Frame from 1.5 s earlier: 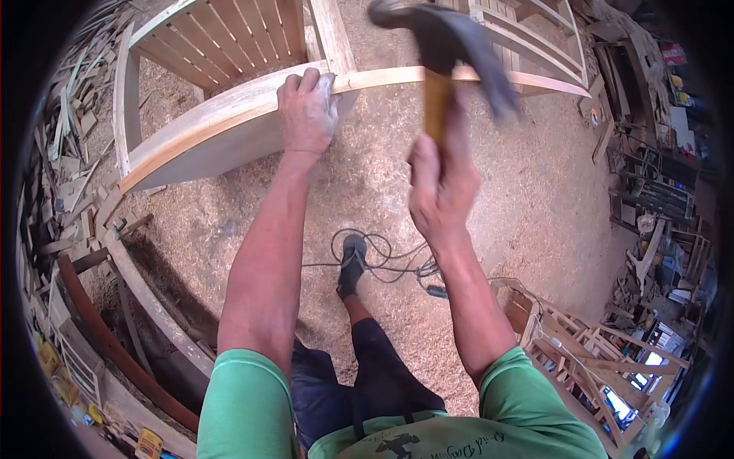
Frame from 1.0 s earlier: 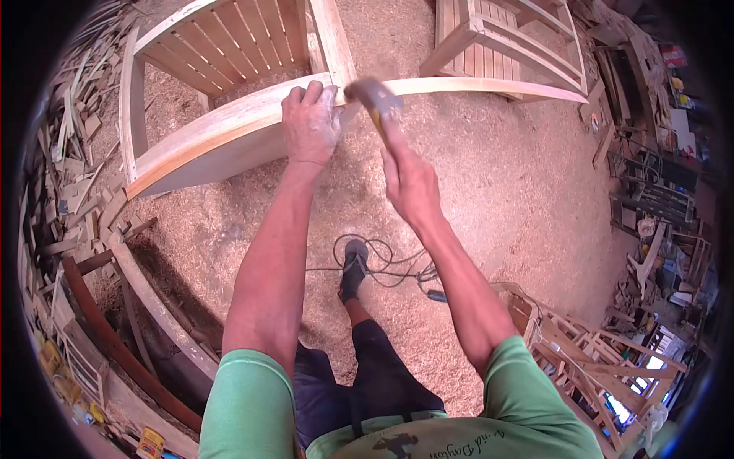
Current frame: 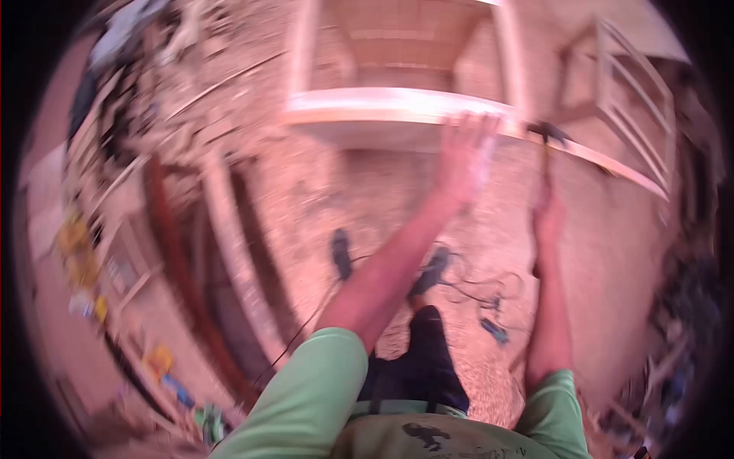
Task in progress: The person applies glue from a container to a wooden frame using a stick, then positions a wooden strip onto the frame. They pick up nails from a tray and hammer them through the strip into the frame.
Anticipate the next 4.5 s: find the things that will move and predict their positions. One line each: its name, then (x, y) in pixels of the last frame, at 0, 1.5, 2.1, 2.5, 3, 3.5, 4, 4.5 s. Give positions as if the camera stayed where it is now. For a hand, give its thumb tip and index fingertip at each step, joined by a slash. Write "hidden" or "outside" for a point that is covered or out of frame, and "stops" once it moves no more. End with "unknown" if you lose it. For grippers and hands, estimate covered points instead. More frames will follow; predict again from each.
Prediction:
claw hammer with yellow handle: (546, 172) (536, 173) (542, 165) (539, 163) (538, 164) (616, 199) (544, 186) (520, 152)
left hand: (485, 153)/(500, 114) (138, 220)/(140, 213) (478, 113)/(482, 111) (482, 123)/(483, 119) (470, 132)/(463, 112) (466, 134)/(459, 116) stops
right hand: (545, 190)/(551, 165) (528, 180)/(545, 163) (537, 183)/(551, 159) (531, 191)/(549, 160) (533, 188)/(546, 158) (586, 220)/(630, 200) (518, 190)/(538, 161) (507, 187)/(520, 156)

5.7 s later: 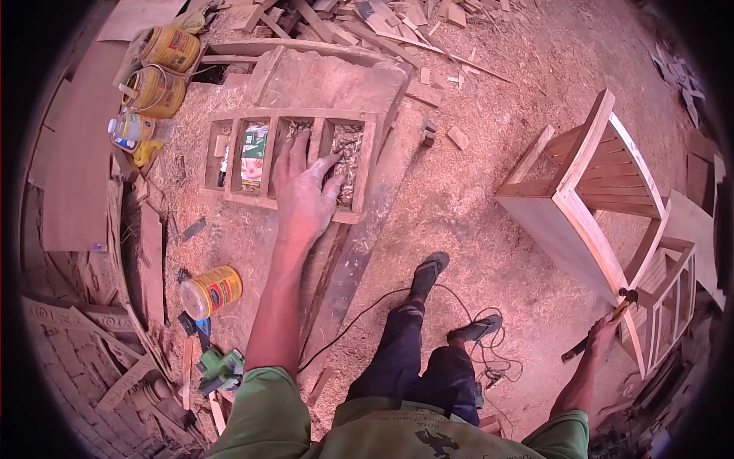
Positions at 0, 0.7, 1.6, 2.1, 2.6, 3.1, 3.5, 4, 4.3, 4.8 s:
claw hammer with yellow handle: (612, 318) (612, 320) (608, 323) (609, 323) (608, 324) (606, 323) (627, 337) (612, 315) (619, 318) (641, 362)
small metal nail: hidden hidden hidden (322, 164) (303, 157) (472, 209) (558, 246) (610, 272) stops
left hand: (339, 178)/(335, 156) (338, 169)/(328, 143) (333, 181)/(335, 164) (328, 167)/(321, 161) (300, 160)/(299, 150) (296, 162)/(294, 153) (341, 172)/(333, 160) (611, 272)/(612, 269) (607, 273)/(608, 271) (599, 268)/(606, 253)
right hand: (609, 313)/(624, 306) (610, 315)/(627, 309) (612, 317)/(627, 312) (609, 319)/(622, 314) (608, 321)/(620, 316) (599, 325)/(607, 322) (619, 341)/(634, 336) (603, 322)/(619, 314) (606, 327)/(626, 320) (625, 360)/(644, 360)

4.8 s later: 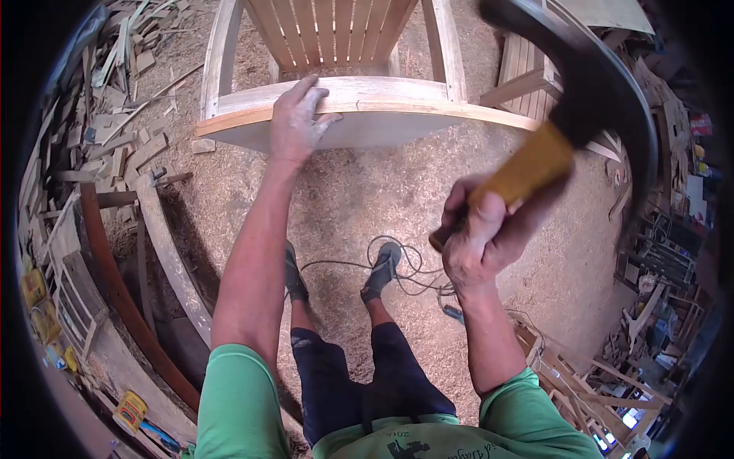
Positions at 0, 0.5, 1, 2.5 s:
claw hammer with yellow handle: (533, 163) (416, 163) (380, 108) (106, 375)
left hand: (341, 114)/(329, 91) (337, 111)/(320, 90) (337, 117)/(323, 94) (159, 435)/(159, 437)
right hand: (474, 196)/(537, 151) (407, 174)/(412, 133) (388, 142)/(399, 100) (112, 375)/(100, 370)

